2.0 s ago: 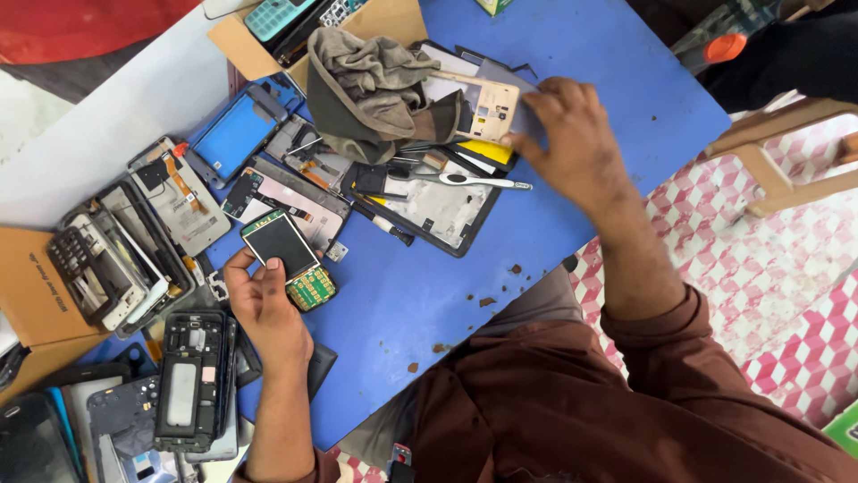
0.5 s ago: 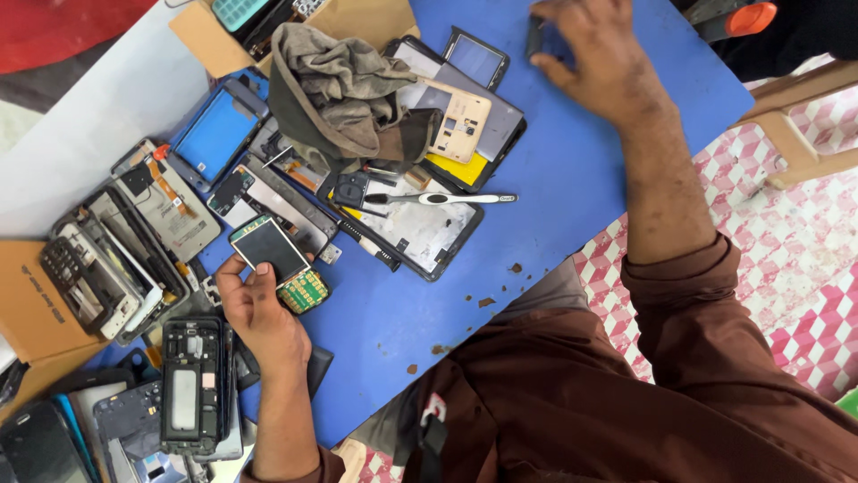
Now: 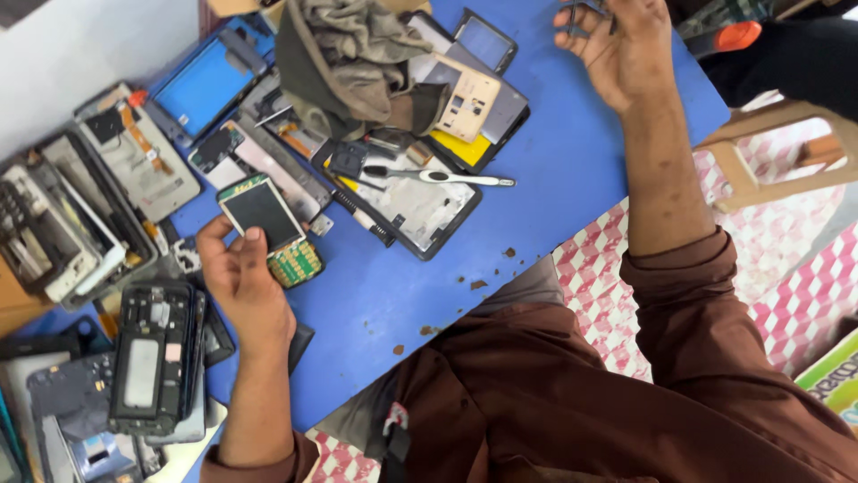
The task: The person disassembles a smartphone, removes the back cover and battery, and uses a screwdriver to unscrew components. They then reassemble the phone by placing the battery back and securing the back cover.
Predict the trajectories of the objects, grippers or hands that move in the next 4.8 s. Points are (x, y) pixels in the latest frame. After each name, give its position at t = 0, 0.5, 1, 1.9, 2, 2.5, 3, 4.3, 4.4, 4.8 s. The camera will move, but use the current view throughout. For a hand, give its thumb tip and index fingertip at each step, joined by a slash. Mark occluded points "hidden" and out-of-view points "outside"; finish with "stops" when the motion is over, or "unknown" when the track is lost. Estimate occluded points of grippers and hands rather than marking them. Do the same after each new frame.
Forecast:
keypad phone with exposed green circuit board: (271, 229) (285, 210) (286, 200) (277, 193) (279, 193) (281, 187) (271, 201) (306, 206) stops
black-framed phone screen cover: (484, 42) (489, 47) (381, 195) (342, 225) (344, 214) (308, 167) (279, 199) (238, 217) stops
small black keypad cover piece: (585, 13) (548, 13) (498, 122) (418, 177) (422, 165) (393, 103) (370, 116) (357, 214) (363, 219) hidden
left hand: (255, 227)/(242, 213) (270, 210)/(256, 197) (269, 199)/(253, 189) (245, 192)/(218, 176) (249, 192)/(216, 175) (263, 190)/(247, 183) (252, 200)/(236, 191) (291, 205)/(277, 192) (300, 205)/(285, 191) (300, 206)/(284, 192)
right hand: outside (517, 26)/(522, 16) (465, 154)/(454, 152) (401, 166)/(382, 166) (403, 154)/(384, 155) (364, 115)/(369, 110) (371, 101)/(350, 111) (375, 247)/(343, 244) (377, 249)/(343, 256) (376, 247)/(318, 233)

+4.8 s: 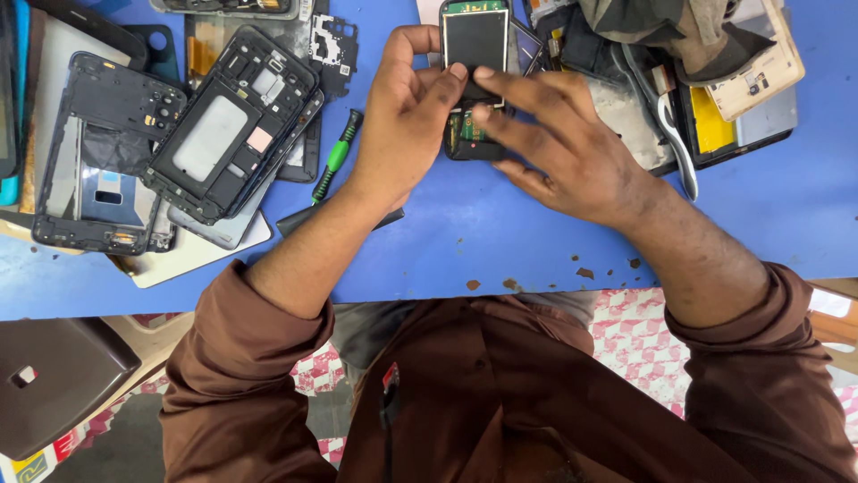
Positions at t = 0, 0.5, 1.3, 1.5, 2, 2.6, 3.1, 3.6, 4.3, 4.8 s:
keypad phone with exposed green circuit board: (475, 79) (467, 60) (387, 61) (395, 69) (408, 76) (438, 81) (443, 70) (463, 72) (506, 114) (513, 143)
black-framed phone screen cover: (524, 48) (524, 48) (524, 48) (524, 48) (524, 48) (524, 48) (504, 50) (629, 54) (536, 108) (570, 106)
small black keypad cover piece: hidden hidden (507, 111) (503, 118) (543, 93) (591, 49) hidden hidden hidden hidden
left hand: (461, 72)/(454, 44) (453, 60)/(443, 36) (395, 52)/(429, 8) (401, 59)/(446, 13) (414, 73)/(462, 21) (413, 39)/(439, 26) (414, 34)/(428, 27) (445, 52)/(443, 34) (492, 92)/(497, 77) (502, 133)/(499, 101)
right hand: (499, 168)/(480, 116) (481, 170)/(525, 71) (517, 152)/(511, 88) (515, 160)/(512, 92) (525, 129)/(557, 48) (588, 92)/(614, 9) (526, 118)/(531, 75) (677, 33)/(677, 7) (538, 55)/(548, 36) (527, 74)/(539, 62)

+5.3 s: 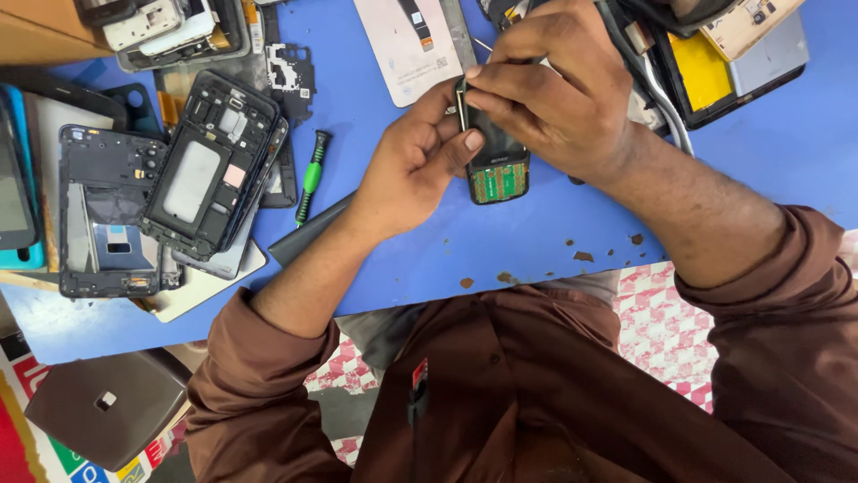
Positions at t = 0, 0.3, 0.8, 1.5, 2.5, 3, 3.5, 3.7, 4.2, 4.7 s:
keypad phone with exposed green circuit board: (493, 140) (503, 135) (487, 102) (482, 106) (476, 114) (474, 113) (488, 128) (488, 130) (466, 163) (421, 102)
black-framed phone screen cover: (492, 122) (495, 121) (471, 87) (474, 89) (467, 96) (469, 94) (482, 124) (484, 126) (468, 158) (420, 93)
left hand: (477, 137)/(484, 90) (483, 132)/(487, 68) (471, 100)/(472, 42) (451, 93)/(462, 38) (465, 112)/(459, 46) (460, 114)/(464, 71) (479, 148)/(478, 110) (473, 151)/(474, 120) (443, 163)/(462, 140) (424, 118)/(408, 86)
right hand: (468, 88)/(481, 71) (478, 89)/(494, 66) (487, 139)/(491, 32) (495, 138)/(502, 57) (482, 154)/(484, 66) (495, 90)/(487, 34) (496, 133)/(498, 98) (481, 163)/(481, 106) (457, 189)/(447, 133) (455, 119)/(454, 79)

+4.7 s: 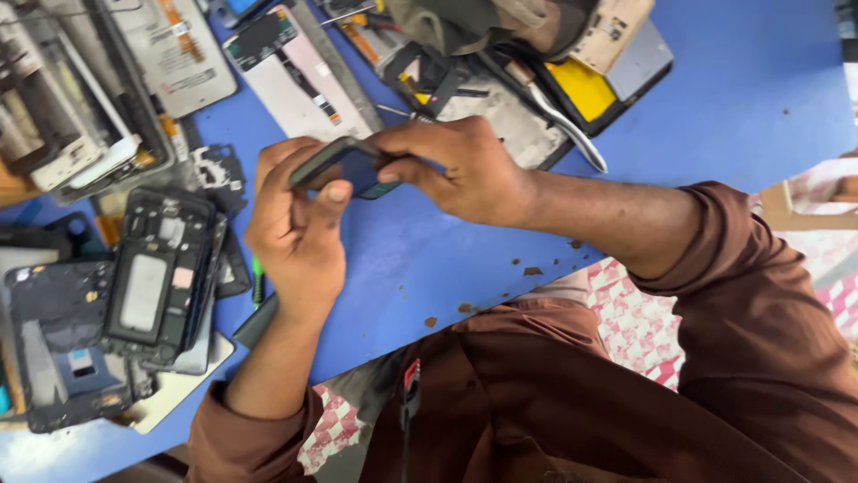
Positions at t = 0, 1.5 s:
keypad phone with exposed green circuit board: (346, 169) (406, 116)
black-framed phone screen cover: (338, 165) (401, 100)
left hand: (350, 184)/(330, 158) (403, 148)/(391, 145)
right hand: (383, 175)/(371, 141) (416, 145)/(415, 117)

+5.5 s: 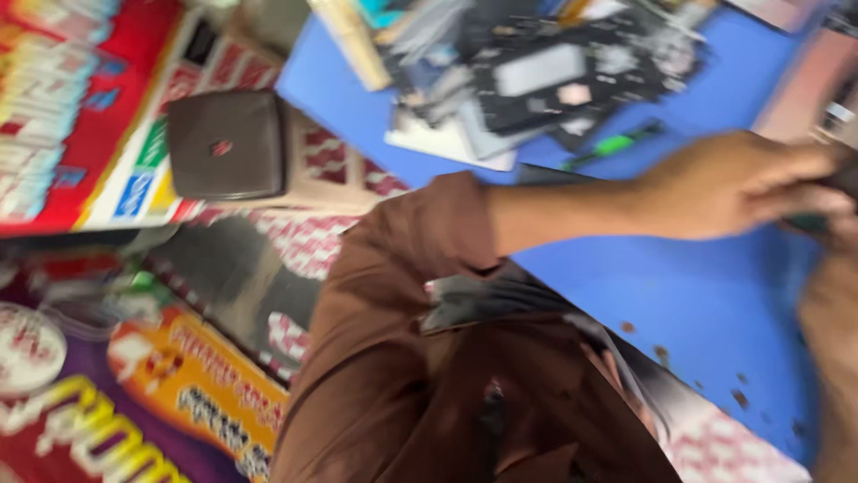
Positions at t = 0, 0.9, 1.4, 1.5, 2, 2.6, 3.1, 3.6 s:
keypad phone with exposed green circuit board: (831, 195) (785, 178) (774, 164) (770, 164) (781, 183) (832, 198) outside (801, 219)
black-framed phone screen cover: (845, 178) (802, 162) (797, 141) (795, 143) (803, 167) (855, 192) outside hidden
left hand: (836, 209)/(820, 184) (778, 184)/(787, 181) (776, 137)/(788, 155) (765, 140)/(784, 153) (789, 155)/(803, 169) (823, 212)/(835, 197) (816, 229)/(855, 152) (810, 188)/(803, 199)
right hand: (800, 238)/(817, 238) (817, 212)/(834, 200) (788, 218)/(819, 179) (780, 213)/(793, 178) (801, 212)/(789, 197) (823, 239)/outside outside (814, 231)/(828, 241)

